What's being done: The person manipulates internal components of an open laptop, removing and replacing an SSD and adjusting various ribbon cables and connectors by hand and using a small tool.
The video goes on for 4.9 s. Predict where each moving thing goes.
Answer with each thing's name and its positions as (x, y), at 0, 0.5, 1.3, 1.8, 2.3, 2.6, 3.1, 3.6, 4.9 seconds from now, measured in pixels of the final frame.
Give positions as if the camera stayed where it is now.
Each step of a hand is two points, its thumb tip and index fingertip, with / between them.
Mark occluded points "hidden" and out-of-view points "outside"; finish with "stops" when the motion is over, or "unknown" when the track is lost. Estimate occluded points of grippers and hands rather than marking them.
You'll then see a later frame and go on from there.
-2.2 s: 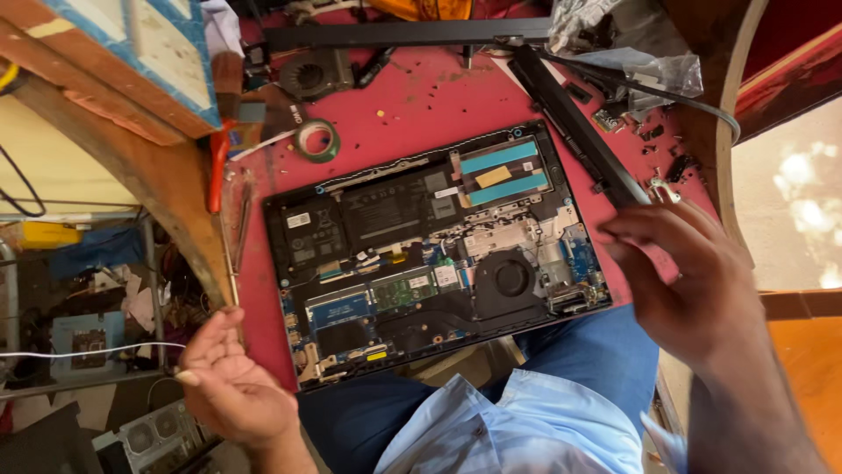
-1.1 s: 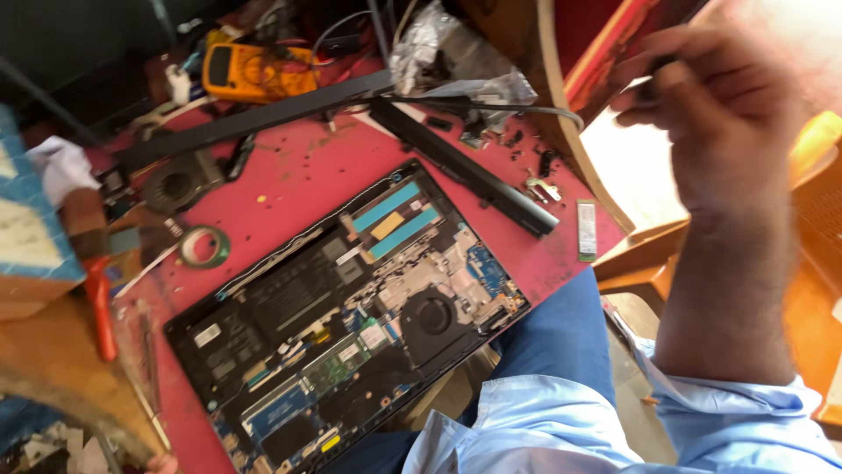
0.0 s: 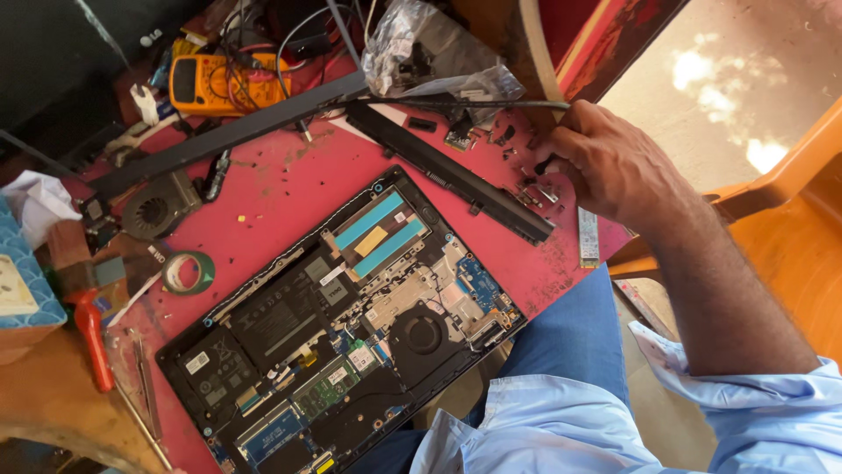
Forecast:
small black plastic hinge cover: hidden (666, 213) hidden hidden hidden (266, 203) stops
small black plastic hinge cover: (543, 165) (631, 218) (579, 216) (315, 172) (249, 213) stops
left hand: outside/(169, 435) (162, 424)/(186, 380) (173, 428)/(189, 385) outside/(194, 443) outside outside outside outside outside/(182, 446)
right hand: (557, 174)/(542, 156) (613, 218)/(626, 209) (565, 230)/(574, 196) (329, 185)/(316, 171) (267, 203)/(240, 197) (336, 199)/(317, 166) (539, 268)/(529, 261) (486, 344)/(478, 291) (430, 293)/(413, 259)

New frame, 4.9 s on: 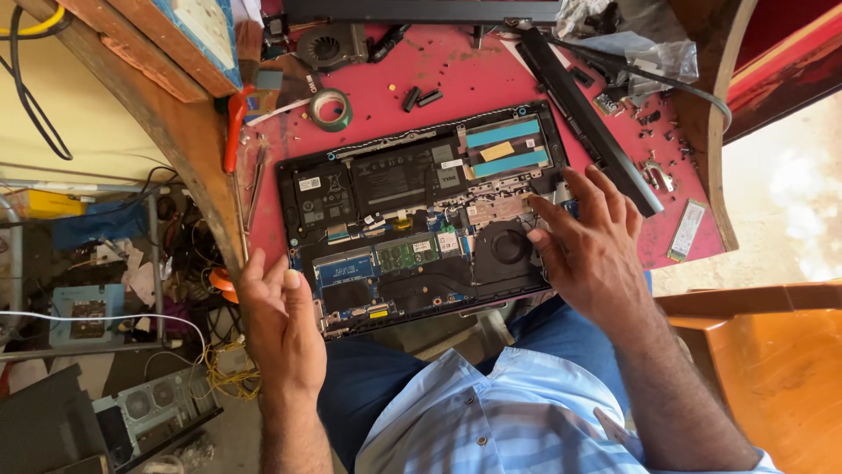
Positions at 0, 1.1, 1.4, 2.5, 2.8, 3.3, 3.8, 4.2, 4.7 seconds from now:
left hand: (288, 276)/(257, 251) (294, 269)/(270, 254) (294, 270)/(273, 254) (296, 272)/(274, 257) (298, 272)/(275, 257) (296, 270)/(271, 255) stops
right hand: (531, 235)/(532, 200) (386, 220)/(360, 189) (384, 215)/(359, 191) (393, 216)/(383, 187) (392, 215)/(380, 189) (388, 211)/(373, 192) (398, 198)/(387, 177) (396, 210)/(390, 180) (382, 210)/(374, 190)

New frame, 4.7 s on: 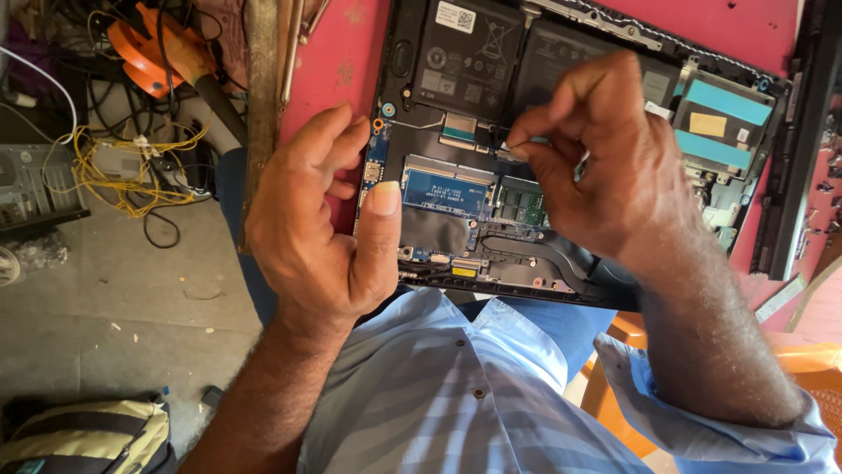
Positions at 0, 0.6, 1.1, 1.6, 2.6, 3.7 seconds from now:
left hand: (393, 180)/(341, 118) (392, 182)/(328, 125) (382, 183)/(327, 124) (379, 183)/(318, 124) (367, 191)/(307, 137) (359, 197)/(296, 136)
right hand: (535, 135)/(574, 111) (538, 139)/(588, 102) (559, 141)/(586, 101) (514, 143)/(556, 117) (505, 130)/(528, 84) (488, 139)/(511, 59)

